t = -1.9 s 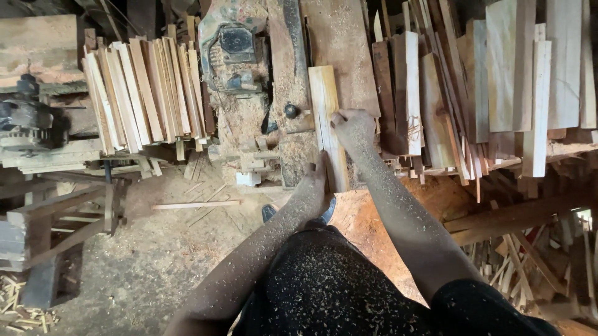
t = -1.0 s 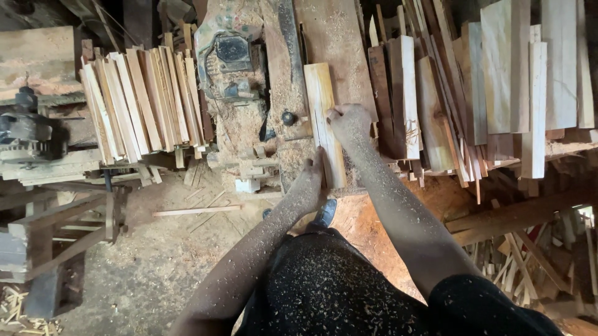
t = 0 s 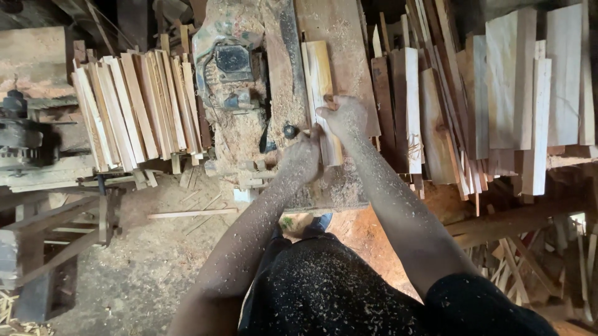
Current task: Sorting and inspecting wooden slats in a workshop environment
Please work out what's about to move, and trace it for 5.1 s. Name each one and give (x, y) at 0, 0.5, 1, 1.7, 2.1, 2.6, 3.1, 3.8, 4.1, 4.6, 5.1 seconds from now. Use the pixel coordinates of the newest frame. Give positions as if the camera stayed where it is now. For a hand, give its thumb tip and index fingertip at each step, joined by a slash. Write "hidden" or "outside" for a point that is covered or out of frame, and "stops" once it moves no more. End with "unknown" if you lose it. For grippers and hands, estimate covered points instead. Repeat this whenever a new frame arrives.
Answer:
yellowish wooden board with a brown underside: (324, 104) (327, 136) (373, 121) (350, 145) (342, 153) (345, 149) (339, 147) (325, 146) (325, 142) (323, 134) (321, 122)
thin pale wooden slat: hidden (314, 123) (357, 117) (360, 109) (367, 112) stops
left hand: (321, 168)/(314, 128) (346, 191)/(328, 172) (366, 153)/(360, 139) (351, 171)/(343, 163) (340, 178)/(333, 170) (343, 176)/(337, 166) (340, 186)/(330, 176) (347, 210)/(322, 176) (334, 209)/(316, 164) (327, 201)/(318, 161) (329, 190)/(317, 149)
right hand: (314, 112)/(328, 101) (326, 141)/(334, 140) (371, 115)/(380, 112) (344, 139)/(348, 136) (343, 142)/(346, 143) (363, 126)/(371, 123) (339, 136)/(344, 130) (323, 135)/(328, 130) (320, 132)/(325, 126) (320, 123)/(324, 117) (318, 111)/(323, 105)

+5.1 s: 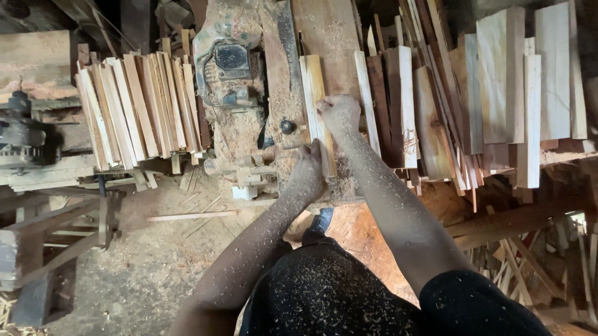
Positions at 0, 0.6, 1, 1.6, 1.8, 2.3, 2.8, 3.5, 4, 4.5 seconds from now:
yellowish wooden board with a brown underside: (318, 116) (316, 102) (315, 92) (312, 74) (317, 102) (333, 152) (328, 149) (322, 141) (317, 126) (316, 104)
left hand: (326, 183)/(314, 142) (315, 165)/(314, 132) (313, 154)/(312, 122) (315, 134)/(311, 103) (327, 164)/(315, 140) (323, 153)/(331, 162) (332, 192)/(329, 185) (326, 208)/(315, 166) (326, 192)/(315, 150) (321, 169)/(312, 128)
right hand: (314, 105)/(320, 100) (316, 116)/(321, 110) (319, 102)/(322, 96) (315, 83)/(318, 78) (317, 106)/(318, 105) (337, 136)/(335, 132) (322, 135)/(329, 132) (317, 128)/(325, 124) (316, 114)/(324, 111) (307, 114)/(323, 108)

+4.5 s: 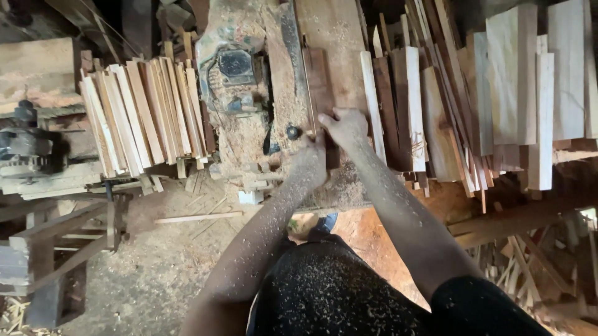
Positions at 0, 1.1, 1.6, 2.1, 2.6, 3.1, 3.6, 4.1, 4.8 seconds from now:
yellowish wooden board with a brown underside: (321, 109) (368, 112) stops
thin pale wooden slat: hidden (381, 100) (379, 116) stops
left hand: (327, 175)/(318, 133) (374, 152)/(366, 138) (297, 137)/(293, 128) (291, 143)/(291, 144) (289, 136)/(289, 140) (291, 162)/(285, 145) (297, 159)/(285, 145) (298, 141)/(296, 139) (294, 144)/(297, 140)
right hand: (313, 119)/(328, 113) (363, 121)/(372, 114) (306, 133)/(315, 129) (313, 129)/(314, 124) (315, 134)/(311, 133) (311, 131)/(312, 125) (310, 131)/(311, 126) (319, 131)/(315, 128) (310, 131)/(308, 130)

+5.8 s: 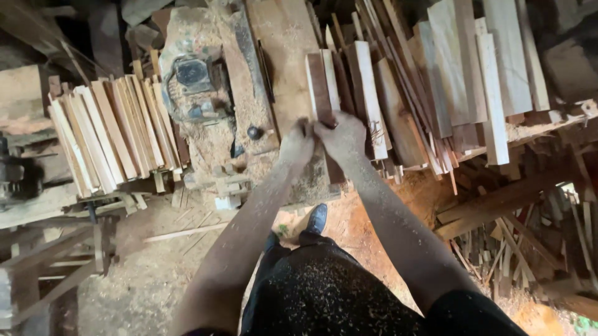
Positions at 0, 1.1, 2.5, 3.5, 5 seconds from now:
yellowish wooden board with a brown underside: (325, 118) (289, 146) (280, 114) (277, 88) (287, 153)
left hand: (311, 122)/(308, 123) (311, 211)/(283, 173) (293, 176)/(285, 144) (286, 138)/(284, 113) (315, 221)/(284, 169)
right hand: (311, 122)/(322, 122) (275, 140)/(291, 134) (265, 111)/(282, 107) (282, 104)/(287, 99) (278, 141)/(285, 137)

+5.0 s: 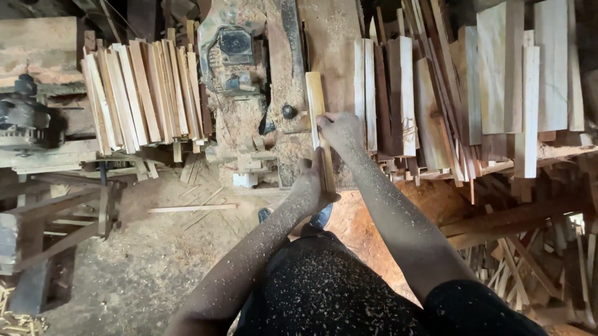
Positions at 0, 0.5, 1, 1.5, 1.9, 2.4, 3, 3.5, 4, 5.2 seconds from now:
yellowish wooden board with a brown underside: (320, 133) (318, 124) (317, 108) (314, 89) (315, 79) (323, 125) (374, 112) (331, 127) (317, 127) (318, 126)
thin pale wooden slat: hidden hidden hidden hidden hidden (313, 114) (349, 105) stops
left hand: (341, 203)/(317, 147) (326, 189)/(316, 145) (325, 173)/(315, 130) (320, 153)/(312, 111) (320, 137)/(313, 99) (336, 166)/(315, 137) (353, 133)/(345, 123) (340, 159)/(324, 149) (333, 175)/(319, 163) (328, 174)/(323, 164)
right hand: (313, 119)/(319, 117) (310, 111)/(317, 109) (307, 97)/(314, 97) (310, 103)/(319, 101) (312, 91)/(318, 90) (314, 138)/(327, 137) (379, 109)/(369, 121) (327, 132)/(328, 143) (306, 128)/(312, 123) (339, 118)/(355, 98)

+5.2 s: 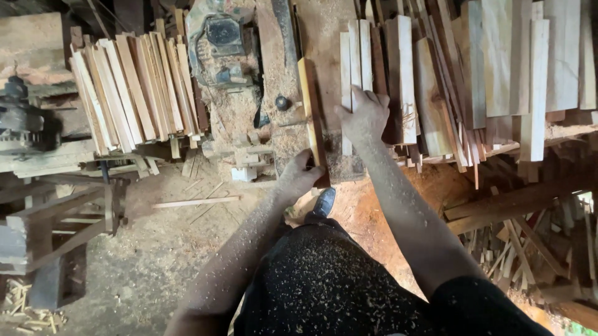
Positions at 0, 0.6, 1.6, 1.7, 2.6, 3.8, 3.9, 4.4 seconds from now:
yellowish wooden board with a brown underside: (313, 119) (349, 92) (354, 86) (354, 86) (331, 122) (330, 97) stops
left hand: (326, 169)/(321, 157) (336, 171)/(325, 147) (319, 166)/(303, 154) (321, 167)/(304, 154) (324, 137)/(311, 136) (280, 110)/(280, 112) (282, 111)/(278, 107) (291, 133)/(276, 116)
right hand: (336, 109)/(352, 88) (335, 109)/(337, 110) (367, 92)/(342, 70) (366, 89)/(344, 71) (315, 97)/(330, 91) (308, 108)/(307, 107) (307, 110)/(306, 107) (302, 102)/(307, 105)

